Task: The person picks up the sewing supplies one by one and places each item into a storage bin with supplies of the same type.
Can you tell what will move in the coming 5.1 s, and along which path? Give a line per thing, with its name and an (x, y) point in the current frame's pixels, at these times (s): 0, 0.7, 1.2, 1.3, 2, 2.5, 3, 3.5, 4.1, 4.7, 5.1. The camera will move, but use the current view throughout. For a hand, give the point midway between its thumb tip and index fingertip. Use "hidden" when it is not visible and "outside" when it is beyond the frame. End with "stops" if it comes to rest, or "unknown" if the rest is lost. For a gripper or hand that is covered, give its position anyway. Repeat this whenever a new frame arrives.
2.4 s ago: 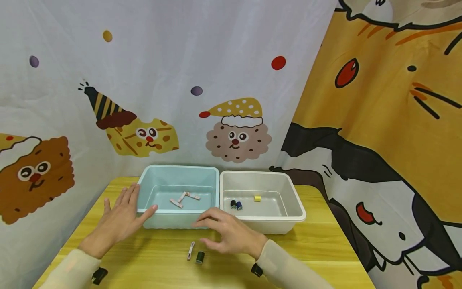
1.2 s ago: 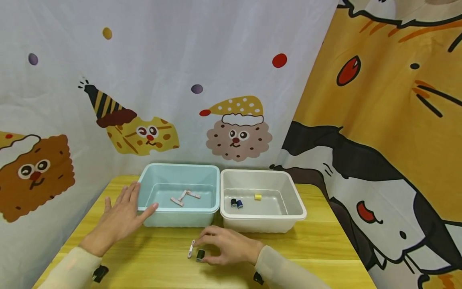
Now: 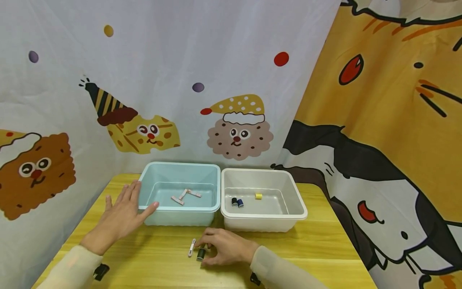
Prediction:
dark green thread spool: (201, 254) (202, 252) (202, 251) (202, 251) (203, 246) (202, 244) (200, 243) (201, 239) (208, 223) (215, 208) (223, 194)
right hand: (198, 258) (200, 255) (200, 253) (200, 253) (201, 248) (200, 246) (198, 245) (199, 241) (206, 225) (213, 211) (221, 197)

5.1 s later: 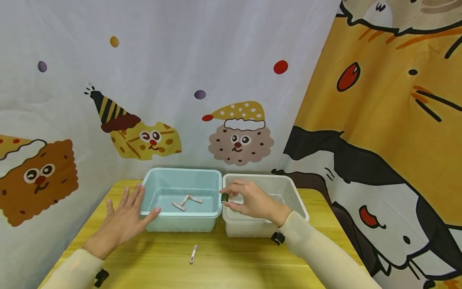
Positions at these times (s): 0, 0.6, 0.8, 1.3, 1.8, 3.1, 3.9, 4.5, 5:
dark green thread spool: (224, 197) (232, 185) (232, 184) (232, 182) (231, 182) (234, 207) stops
right hand: (223, 201) (233, 189) (232, 187) (231, 184) (230, 183) (230, 182) (226, 194) (218, 212) (210, 229)

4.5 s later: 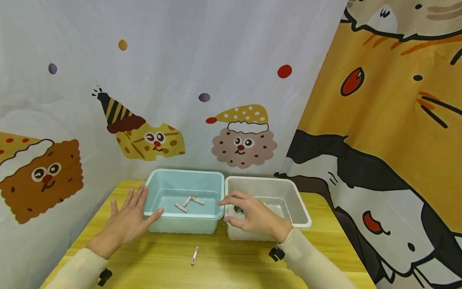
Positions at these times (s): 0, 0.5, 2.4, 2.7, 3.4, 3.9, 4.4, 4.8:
right hand: (221, 214) (212, 230) (194, 261) (193, 261) (192, 260) (195, 260) stops

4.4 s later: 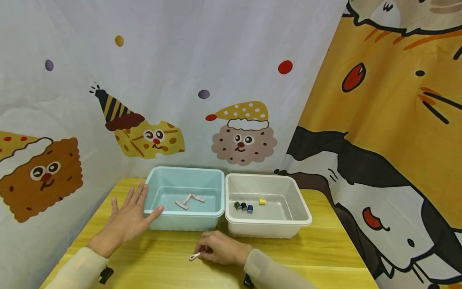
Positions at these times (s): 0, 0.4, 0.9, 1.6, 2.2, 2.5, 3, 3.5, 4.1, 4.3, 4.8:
small pink clip: (196, 255) (196, 256) (196, 257) (196, 257) (195, 256) (194, 255) (193, 251) (191, 247) (190, 237) (190, 232) (192, 217)
right hand: (197, 257) (197, 258) (198, 258) (198, 259) (198, 258) (197, 256) (196, 254) (194, 249) (193, 239) (193, 234) (194, 220)

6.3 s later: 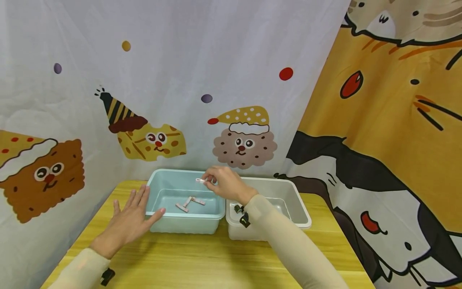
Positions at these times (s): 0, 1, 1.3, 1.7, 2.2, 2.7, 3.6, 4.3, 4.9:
small pink clip: (201, 181) (207, 173) (206, 193) hidden hidden hidden hidden hidden hidden
right hand: (203, 183) (208, 175) (208, 170) (207, 169) (209, 172) (212, 175) (218, 187) (242, 196) (258, 201)

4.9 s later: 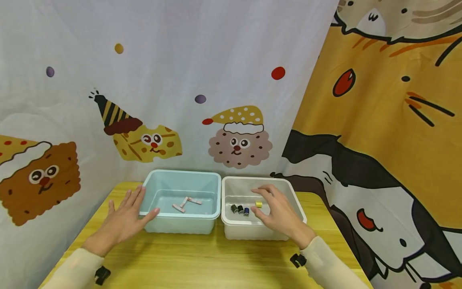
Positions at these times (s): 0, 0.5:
right hand: (253, 200) (264, 206)

